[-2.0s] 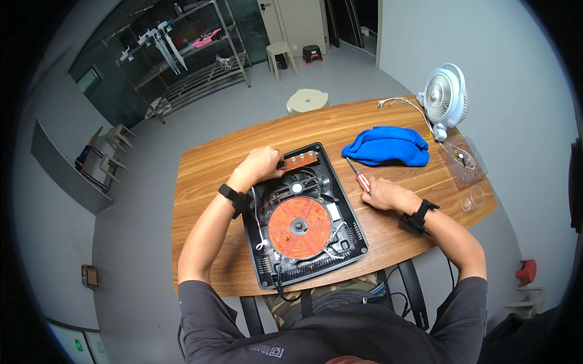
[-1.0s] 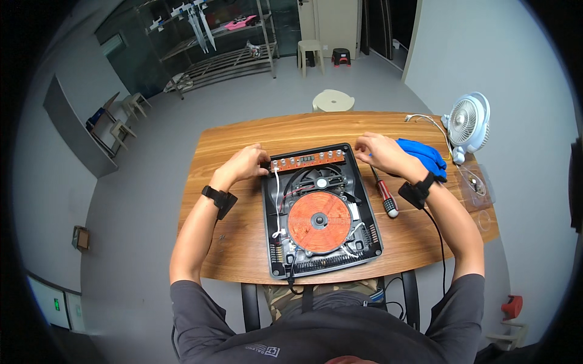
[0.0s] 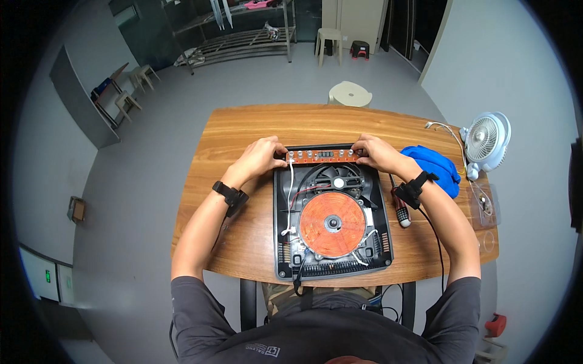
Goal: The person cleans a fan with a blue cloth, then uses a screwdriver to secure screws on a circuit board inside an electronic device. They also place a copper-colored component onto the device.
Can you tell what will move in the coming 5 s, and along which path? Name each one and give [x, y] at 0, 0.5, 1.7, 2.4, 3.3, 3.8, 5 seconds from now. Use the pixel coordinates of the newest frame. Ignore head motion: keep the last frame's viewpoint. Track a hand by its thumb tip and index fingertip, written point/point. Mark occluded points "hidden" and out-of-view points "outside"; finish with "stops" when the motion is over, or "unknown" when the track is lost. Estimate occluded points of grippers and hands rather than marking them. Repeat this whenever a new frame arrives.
left hand: [285, 166]/[284, 152] [285, 168]/[283, 154] [285, 204]/[286, 199] [289, 224]/[287, 219] [297, 229]/[293, 227] [298, 227]/[292, 227] [294, 231]/[287, 229]

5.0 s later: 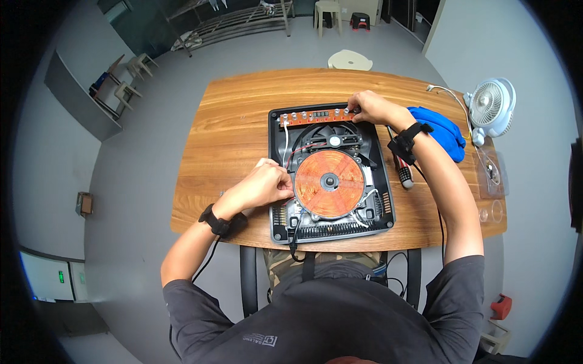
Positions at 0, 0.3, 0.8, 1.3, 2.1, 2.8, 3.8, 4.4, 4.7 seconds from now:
red and black screwdriver: [401, 165] [401, 165] [401, 165] [401, 165] [401, 165] [401, 165] [399, 158] [385, 151] [371, 157]
white ribbon cable: [284, 155] [286, 155] [285, 169] stops
left hand: [292, 194]/[285, 192] [289, 192]/[285, 189] [258, 136]/[256, 134] [243, 115]/[245, 114] [245, 116]/[247, 114] [249, 118]/[250, 116] [304, 135]/[303, 132] [313, 135]/[313, 130] [314, 142]/[314, 137]
right hand: [355, 120]/[350, 109] [355, 120]/[350, 109] [355, 121]/[351, 110] [355, 123]/[350, 111] [353, 122]/[348, 111] [353, 120]/[349, 110] [396, 169]/[405, 155] [389, 160]/[394, 148] [377, 167]/[380, 152]

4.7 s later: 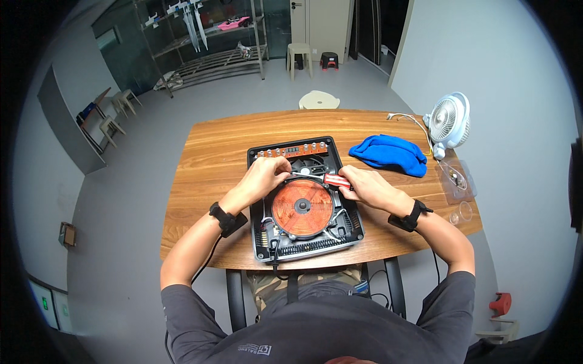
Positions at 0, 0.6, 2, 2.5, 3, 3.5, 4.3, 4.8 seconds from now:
red and black screwdriver: [335, 180] [334, 183] [337, 184] [344, 177] [359, 134] [346, 131] [343, 132] [332, 131]
orange control circuit board: [291, 152] [291, 152] [291, 152] [294, 152] [303, 153] stops
left hand: [287, 174]/[287, 169] [289, 177]/[289, 172] [289, 180]/[289, 175] [284, 174]/[286, 159] [296, 159]/[296, 148] [296, 159]/[294, 151] stops
right hand: [343, 189]/[344, 177] [342, 191]/[344, 179] [343, 193]/[345, 182] [350, 185]/[351, 175] [368, 138]/[366, 128] [355, 131]/[352, 124] [349, 133]/[349, 124] [328, 127]/[336, 115]

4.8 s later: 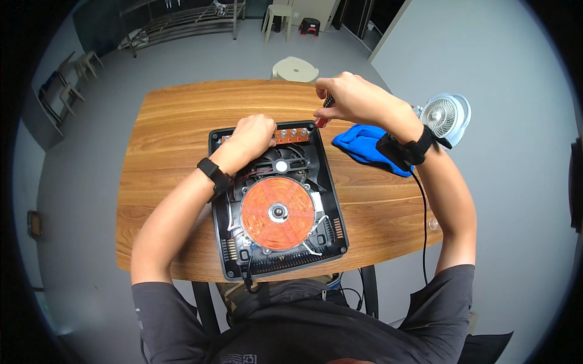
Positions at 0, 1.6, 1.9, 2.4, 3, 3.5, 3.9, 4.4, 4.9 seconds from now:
right hand: [318, 114]/[329, 98] [312, 91]/[322, 83] [317, 90]/[324, 78] [318, 94]/[319, 80] [315, 94]/[317, 86] [315, 97]/[318, 86] [313, 97]/[318, 81] [316, 104]/[323, 89] [311, 105]/[320, 90]

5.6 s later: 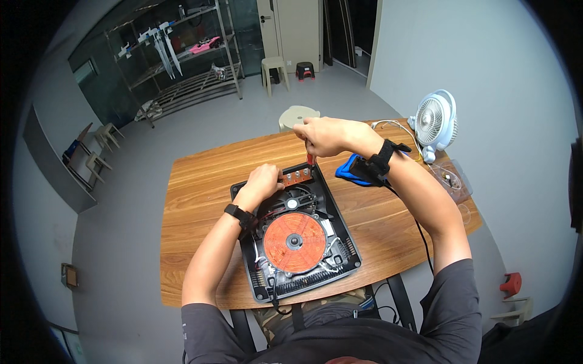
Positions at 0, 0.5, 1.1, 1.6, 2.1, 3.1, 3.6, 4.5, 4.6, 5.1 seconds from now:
red and black screwdriver: [311, 157] [311, 159] [313, 158] [312, 158] [309, 159] [311, 160] [311, 161] [315, 161] [314, 160] [292, 166]
left hand: [281, 187]/[278, 179] [281, 187]/[278, 180] [282, 187]/[278, 179] [281, 187]/[279, 177] [216, 182]/[216, 174] [207, 196]/[204, 195] [220, 191]/[215, 191] [266, 198]/[263, 197] [268, 199]/[264, 197] [266, 193]/[263, 188]
right hand: [306, 146]/[308, 137] [306, 149]/[310, 138] [310, 152]/[316, 140] [307, 152]/[315, 140] [305, 149]/[314, 139] [308, 148]/[318, 147] [307, 151]/[315, 147] [312, 155]/[320, 143] [309, 153]/[318, 140] [299, 156]/[302, 140]

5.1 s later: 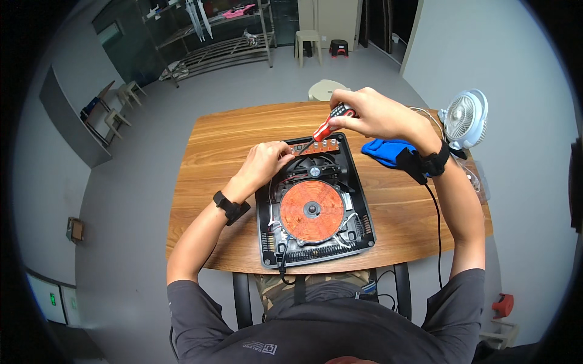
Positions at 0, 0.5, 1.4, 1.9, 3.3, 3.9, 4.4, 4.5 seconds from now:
red and black screwdriver: [323, 131] [316, 133] [316, 135] [323, 137] [345, 118] [341, 121] stops
left hand: [290, 157]/[287, 152] [289, 159]/[287, 153] [290, 161]/[287, 155] [297, 163]/[292, 153] [318, 164]/[325, 148] stops
right hand: [332, 121]/[336, 108] [324, 126]/[330, 111] [325, 132]/[329, 114] [333, 134]/[337, 116] [347, 117]/[349, 106] [338, 115]/[342, 104] [331, 110]/[341, 107] [334, 105]/[345, 111]

